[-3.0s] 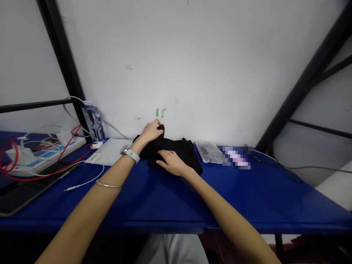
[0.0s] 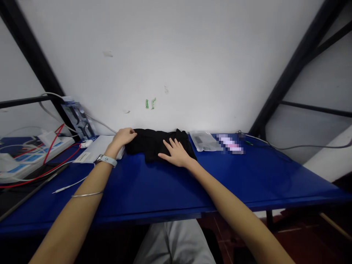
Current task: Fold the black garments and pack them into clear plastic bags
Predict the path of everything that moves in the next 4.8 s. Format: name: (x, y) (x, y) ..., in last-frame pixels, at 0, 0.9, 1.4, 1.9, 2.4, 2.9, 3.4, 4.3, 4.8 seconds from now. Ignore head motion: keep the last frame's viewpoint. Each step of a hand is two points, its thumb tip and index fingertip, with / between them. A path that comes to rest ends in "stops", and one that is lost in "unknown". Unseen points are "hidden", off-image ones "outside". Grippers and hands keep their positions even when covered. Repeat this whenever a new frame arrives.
black shorts: (179, 144) (177, 144) (175, 144) (163, 147) (162, 149) hidden hidden hidden hidden
frosted clear plastic bag: (99, 149) (100, 149) (135, 150) (139, 151) (141, 149) (139, 149) (141, 146) (137, 146) (139, 144)
left hand: (136, 134)/(135, 135) (116, 146)/(114, 148) (154, 144)/(154, 148) (157, 146)/(160, 148) (158, 143)/(160, 148) (155, 142)/(160, 142) (156, 142)/(159, 145) (153, 142)/(156, 145) (153, 141)/(160, 139)
right hand: (159, 154)/(164, 140) (165, 151)/(164, 144) (172, 141)/(169, 140) (159, 158)/(159, 142) (160, 151)/(156, 146) (155, 153)/(152, 151) (151, 149)/(148, 144) (152, 152)/(145, 150) (145, 145)/(142, 142)

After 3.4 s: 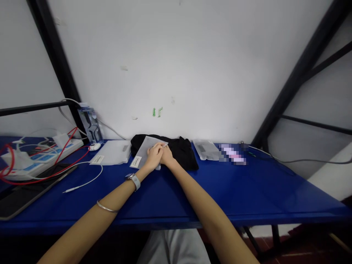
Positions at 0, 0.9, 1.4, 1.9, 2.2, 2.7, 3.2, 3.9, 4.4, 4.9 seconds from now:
frosted clear plastic bag: (149, 151) (145, 151) (147, 149) (168, 148) (167, 149) (167, 148) (167, 148) (165, 144) (157, 152) (162, 147)
left hand: (161, 148)/(164, 152) (158, 148)/(160, 151) (159, 147)/(165, 146) (168, 163)/(166, 159) (164, 158)/(166, 160) (160, 157)/(160, 159) (159, 157)/(158, 160) (148, 145)/(150, 146) (150, 150)/(155, 147) (151, 145)/(155, 138)
right hand: (156, 154)/(153, 150) (156, 158)/(150, 156) (150, 150)/(147, 148) (166, 150)/(168, 146) (161, 156)/(158, 150) (162, 155)/(160, 148) (159, 159)/(160, 159) (186, 146)/(185, 148) (162, 163)/(158, 152) (177, 151)/(168, 141)

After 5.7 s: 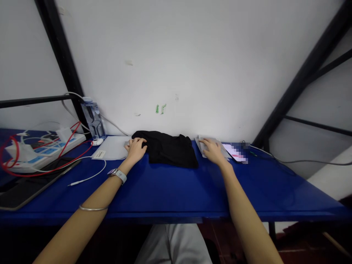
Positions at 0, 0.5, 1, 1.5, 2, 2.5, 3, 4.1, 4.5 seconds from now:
black shorts: (167, 149) (167, 149) (167, 149) (168, 143) (169, 142) (174, 137) (171, 147) (167, 168) (165, 164)
left hand: (146, 146)/(147, 143) (145, 150)/(147, 149) (145, 134)/(148, 135) (148, 135)/(149, 134) (146, 135)/(149, 134) (144, 125)/(140, 124) (134, 109)/(134, 110) (133, 162)/(133, 157) (137, 149)/(137, 145)
right hand: (206, 150)/(199, 141) (182, 154)/(180, 150) (185, 138)/(184, 135) (186, 132)/(185, 133) (188, 132)/(186, 130) (197, 125)/(198, 125) (220, 108)/(221, 107) (192, 164)/(191, 160) (195, 152)/(196, 151)

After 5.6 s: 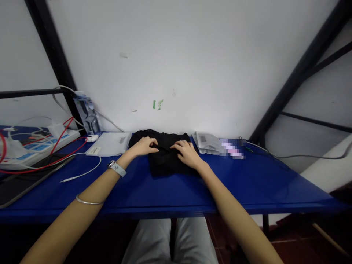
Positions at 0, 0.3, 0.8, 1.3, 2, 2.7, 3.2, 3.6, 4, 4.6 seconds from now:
black shorts: (169, 156) (168, 157) (169, 157) (164, 152) (167, 161) (166, 162) (175, 150) (183, 132) (159, 147) (156, 149)
frosted clear plastic bag: (111, 144) (111, 144) (111, 144) (111, 144) (111, 144) (107, 144) (141, 150) (140, 150) (137, 148) (138, 146)
left hand: (158, 150)/(157, 147) (158, 151)/(157, 146) (162, 151)/(152, 151) (153, 136)/(150, 134) (144, 136)/(140, 138) (124, 142)/(120, 147) (154, 148)/(149, 152) (156, 149)/(153, 154) (155, 149)/(156, 148) (152, 142)/(153, 146)
right hand: (179, 152)/(171, 148) (174, 155)/(171, 155) (175, 159)/(171, 160) (180, 141)/(177, 143) (166, 152)/(165, 149) (161, 174)/(160, 154) (174, 153)/(169, 149) (186, 136)/(182, 130) (156, 157)/(155, 142) (157, 156)/(151, 148)

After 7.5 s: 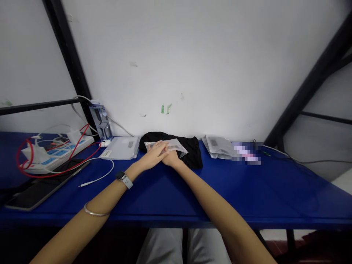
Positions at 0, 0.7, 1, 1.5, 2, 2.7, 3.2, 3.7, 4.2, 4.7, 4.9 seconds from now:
frosted clear plastic bag: (167, 147) (168, 147) (167, 148) (167, 148) (164, 147) (165, 154) (216, 135) (222, 143) stops
left hand: (168, 152)/(168, 149) (153, 159)/(154, 162) (150, 158)/(149, 161) (150, 156)/(151, 159) (144, 152)/(147, 155) (154, 151)/(163, 150) (154, 144)/(156, 138) (149, 151)/(153, 148) (146, 146)/(147, 147) (147, 136)/(149, 136) (150, 134)/(151, 133)
right hand: (157, 153)/(156, 146) (158, 152)/(158, 146) (160, 164)/(161, 152) (153, 158)/(152, 158) (182, 150)/(181, 154) (172, 166)/(167, 153) (225, 142)/(218, 130) (202, 153)/(198, 141) (193, 150)/(190, 152) (194, 141)/(192, 140) (194, 139)/(193, 136)

